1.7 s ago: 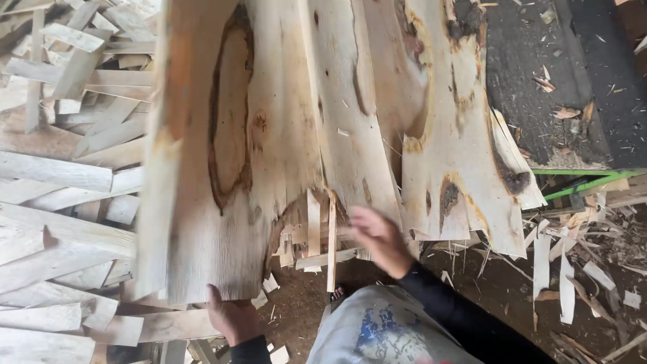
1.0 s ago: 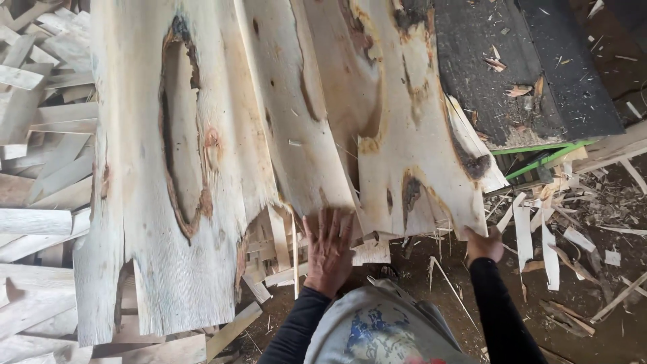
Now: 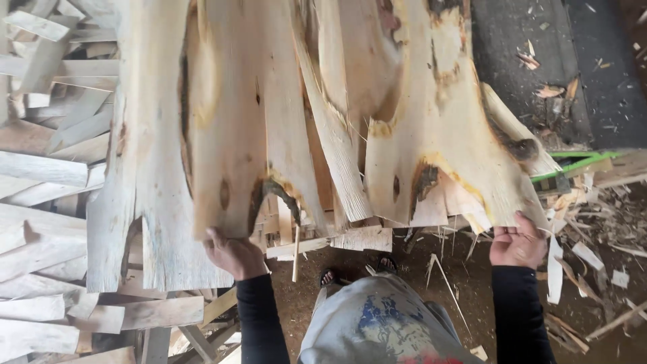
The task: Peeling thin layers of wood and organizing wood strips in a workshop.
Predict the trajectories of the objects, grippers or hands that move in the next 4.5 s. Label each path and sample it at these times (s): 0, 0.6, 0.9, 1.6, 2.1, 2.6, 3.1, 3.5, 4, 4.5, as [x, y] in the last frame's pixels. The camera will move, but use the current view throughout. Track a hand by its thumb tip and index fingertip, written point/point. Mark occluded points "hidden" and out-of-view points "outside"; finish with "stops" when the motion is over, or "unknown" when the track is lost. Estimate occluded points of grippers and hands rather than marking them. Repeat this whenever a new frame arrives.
narrow pale veneer sheet with small knots: [248, 126] [285, 84] [285, 84] [285, 84] [285, 84] [285, 84] [285, 84] [285, 84] hidden hidden
veneer sheet with yellow-edged notches: [440, 126] [479, 138] [484, 131] [478, 74] [197, 143] [159, 177] stops
pinkish split veneer sheet with bark knot: hidden hidden hidden [461, 116] [461, 116] [414, 116] [416, 114] [424, 92] [312, 91] [252, 122]
tan veneer sheet with bark-rimmed hole: hidden hidden hidden hidden hidden hidden hidden [447, 123] [447, 123] [413, 126]
left hand: [208, 226]/[200, 226] [389, 233]/[381, 191] [388, 219]/[379, 183] [378, 219]/[371, 193] [265, 210]/[279, 194] [307, 255]/[301, 260] [410, 239]/[396, 207] [402, 148]/[403, 147] [209, 206]/[215, 191] [225, 218]/[189, 207]
right hand: [521, 212]/[521, 206] [531, 208]/[538, 203] [533, 192]/[530, 199] [404, 213]/[399, 200] [430, 198]/[450, 172] [480, 206]/[484, 210] [475, 201]/[479, 201] [407, 199]/[411, 191] [434, 209]/[459, 194] [455, 217]/[485, 214]

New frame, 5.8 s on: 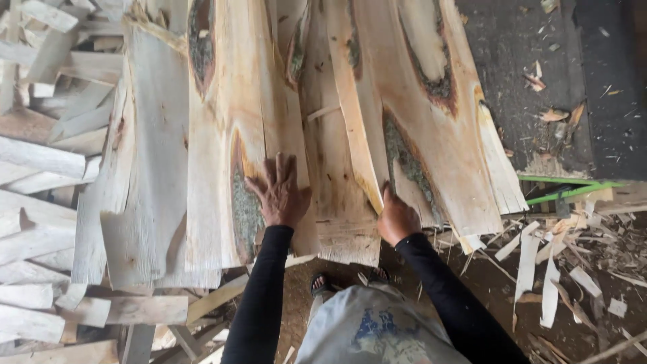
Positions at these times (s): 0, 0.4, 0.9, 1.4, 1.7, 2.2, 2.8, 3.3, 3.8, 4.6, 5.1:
tan veneer sheet with bark-rimmed hole: [430, 126] [433, 141] [412, 165] [399, 174] [396, 153] [282, 127] [304, 144] stops
cream veneer sheet with dark oval patch: hidden [378, 142] [378, 142] [378, 142] [378, 142] [378, 142] [378, 142] [528, 115] outside outside outside
short pale wood strip: hidden hidden hidden hidden hidden [474, 209] [474, 209] [519, 204] [560, 200] [538, 230] [573, 254]
left hand: [308, 191]/[292, 158] [376, 192]/[346, 174] [407, 122]/[400, 134] [367, 141]/[363, 135] [375, 141]/[375, 121] [192, 139]/[171, 124] [379, 227]/[370, 195] [410, 218]/[387, 193] [527, 161]/[508, 162] [524, 220]/[514, 214] [538, 240]/[531, 252]
right hand: [387, 210]/[394, 180] [435, 205]/[429, 197] [432, 260]/[423, 242] [433, 263]/[458, 247] [422, 261]/[435, 257] [401, 236]/[408, 212] [420, 240]/[421, 217] [532, 210]/[533, 199] outside [591, 241]/[565, 238] [561, 254]/[555, 252]

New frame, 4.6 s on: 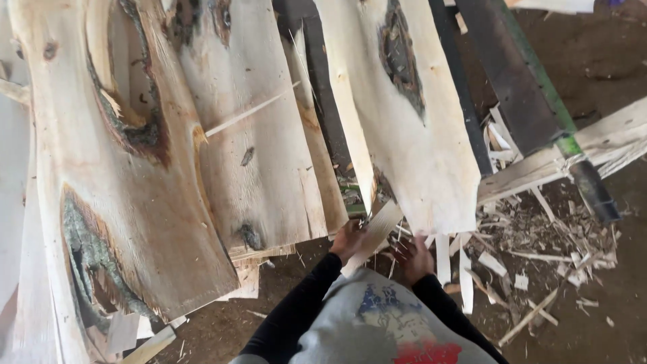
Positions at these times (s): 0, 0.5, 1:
short pale wood strip: [372, 238] [391, 255] [460, 300]
left hand: [368, 229]/[363, 224] [368, 248]/[369, 259] [419, 280]/[419, 279]
right hand: [425, 235]/[413, 235] [397, 254]/[394, 253] [467, 302]/[473, 305]

